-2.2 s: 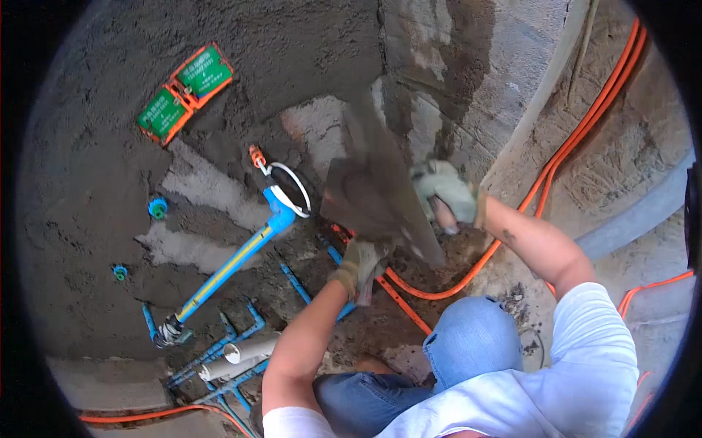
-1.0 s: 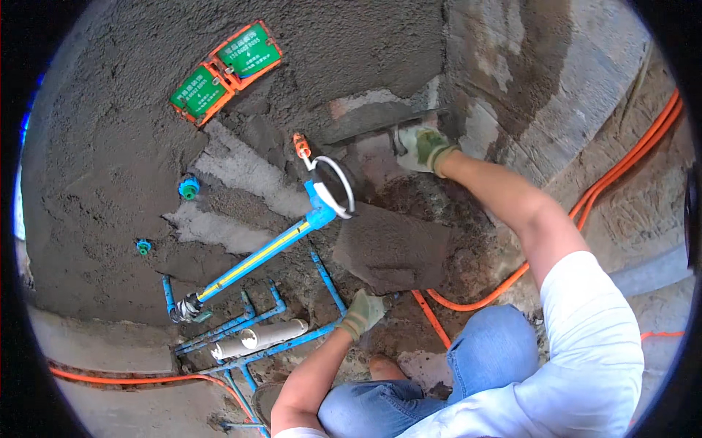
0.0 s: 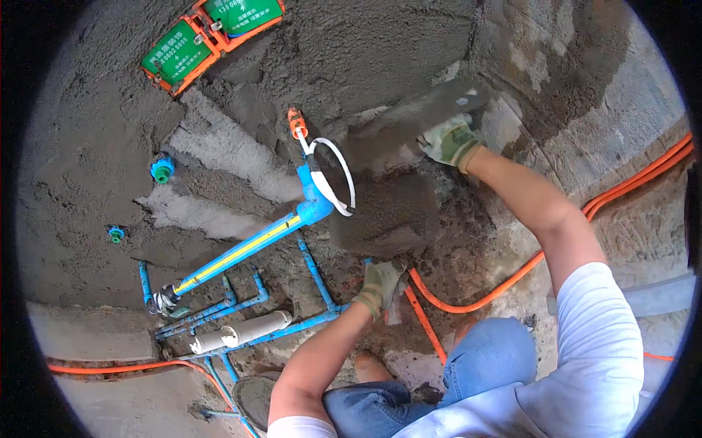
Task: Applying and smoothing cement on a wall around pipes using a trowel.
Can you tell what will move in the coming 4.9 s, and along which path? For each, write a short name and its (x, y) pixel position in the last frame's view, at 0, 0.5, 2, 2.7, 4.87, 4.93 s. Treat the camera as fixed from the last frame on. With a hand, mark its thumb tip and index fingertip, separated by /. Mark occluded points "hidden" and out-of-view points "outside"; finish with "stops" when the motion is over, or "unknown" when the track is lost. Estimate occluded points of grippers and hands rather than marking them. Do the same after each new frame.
steel plastering trowel: (415, 120) (407, 63) (443, 224) (397, 102) (330, 300) (313, 323)
square mortar hawk board: (384, 214) (403, 183) (380, 215) (345, 278) (310, 431) outside
left hand: (407, 264)/(405, 267) (428, 234)/(429, 245) (360, 271)/(356, 260) (341, 329)/(339, 323) (357, 434)/(354, 435) outside
right hand: (422, 140)/(425, 128) (430, 103)/(436, 90) (454, 230)/(450, 215) (417, 137)/(417, 124) (357, 314)/(361, 297) (338, 333)/(343, 316)

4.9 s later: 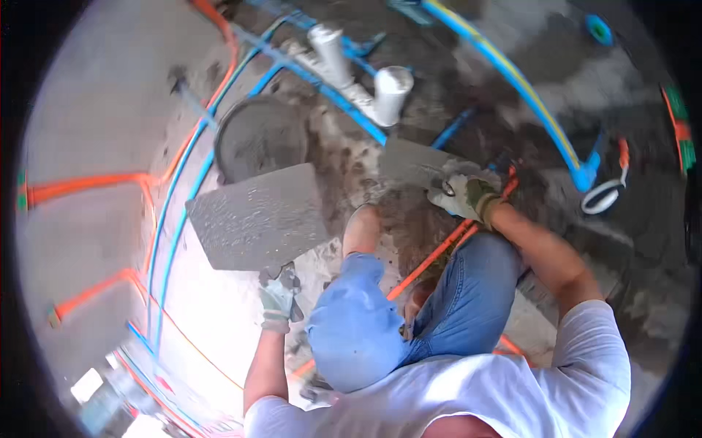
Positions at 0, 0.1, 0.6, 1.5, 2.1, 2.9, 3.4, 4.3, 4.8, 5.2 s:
steel plastering trowel: (437, 170) (410, 163) (251, 67) (253, 134) (353, 175) (539, 248) (532, 253) (545, 205) (602, 182) (639, 192)
square mortar hawk board: (259, 219) (243, 249) (330, 204) (313, 218) (294, 243) (447, 191) (516, 191) (478, 163) (472, 159) (499, 168)
left hand: (293, 269)/(289, 265) (284, 286)/(278, 284) (350, 251)/(351, 246) (340, 254)/(339, 247) (298, 274)/(312, 274) (409, 216)/(408, 205) (479, 219)/(475, 218) (445, 179)/(451, 183) (438, 174)/(446, 186) (462, 186)/(473, 182)
right hand: (439, 204)/(451, 199) (418, 196)/(432, 191) (271, 125)/(269, 122) (264, 163)/(266, 158) (368, 206)/(389, 196) (519, 264)/(505, 267) (510, 268)/(512, 270) (536, 202)/(539, 197) (581, 193)/(584, 201) (614, 207)/(613, 219)

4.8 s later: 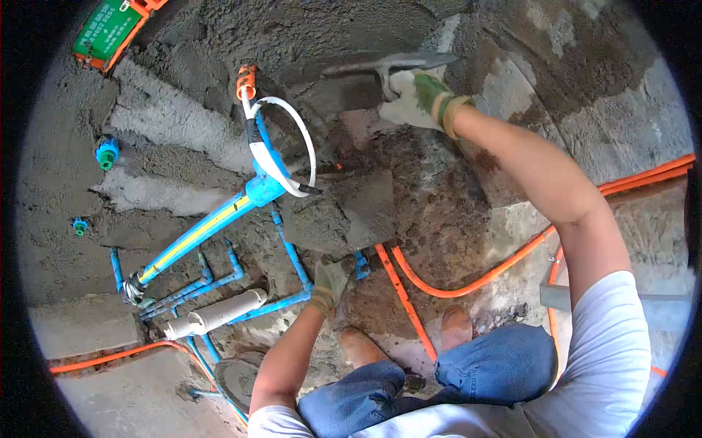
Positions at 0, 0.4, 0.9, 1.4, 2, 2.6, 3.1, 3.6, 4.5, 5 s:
steel plastering trowel: (382, 68) (385, 9) (433, 178) (411, 189) (415, 208) (401, 157) (405, 86) (401, 48) (440, 154) (427, 213)
square mortar hawk board: (338, 212) (359, 186) (371, 178) (382, 200) (392, 155) (367, 236) (338, 236) (347, 222) (382, 166) (390, 226)
left hand: (336, 258)/(353, 253) (361, 235)/(361, 222) (388, 234)/(384, 231) (392, 258)/(395, 244) (381, 232)/(382, 214) (361, 293)/(365, 284) (344, 288)/(344, 286) (357, 273)/(361, 278) (415, 241)/(410, 240) (389, 252)/(397, 243)
right hand: (388, 110)/(404, 104) (405, 64)/(428, 67) (428, 220)/(441, 222) (399, 234)/(413, 228) (429, 237)/(434, 217) (397, 158)/(395, 144) (407, 126)/(416, 117) (423, 91)/(433, 78) (424, 200)/(434, 199) (424, 238)/(433, 226)

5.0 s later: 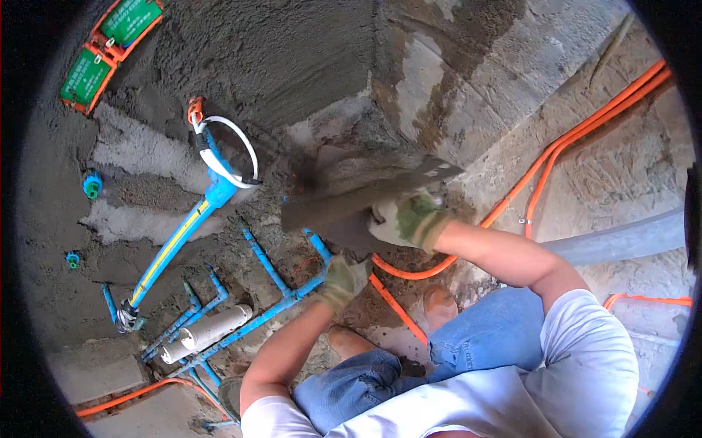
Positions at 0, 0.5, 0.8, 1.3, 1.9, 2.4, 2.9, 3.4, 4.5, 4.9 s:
steel plastering trowel: (371, 195) (381, 211) (364, 169) (331, 120) (321, 76) (387, 165) (406, 142) (376, 167) (398, 212) (347, 183)
square mortar hawk board: (346, 219) (283, 194) (274, 257) (286, 260) (316, 219) (335, 200) (329, 218) (324, 224) (308, 245) (302, 252)
left hand: (350, 244)/(355, 234) (302, 263)/(295, 252) (281, 301)/(273, 299) (280, 301)/(292, 296) (336, 273)/(335, 268) (354, 251)/(355, 244) (332, 258)/(344, 250) (340, 265)/(343, 257) (310, 290)/(310, 288) (313, 284)/(317, 274)
right hand: (372, 218)/(380, 207) (391, 190)/(373, 192) (364, 182)/(363, 178) (345, 144)/(350, 134) (337, 100)/(348, 87) (378, 203)/(384, 204) (379, 157)/(393, 158) (374, 168)/(374, 173) (391, 214)/(396, 220) (367, 199)/(367, 206)

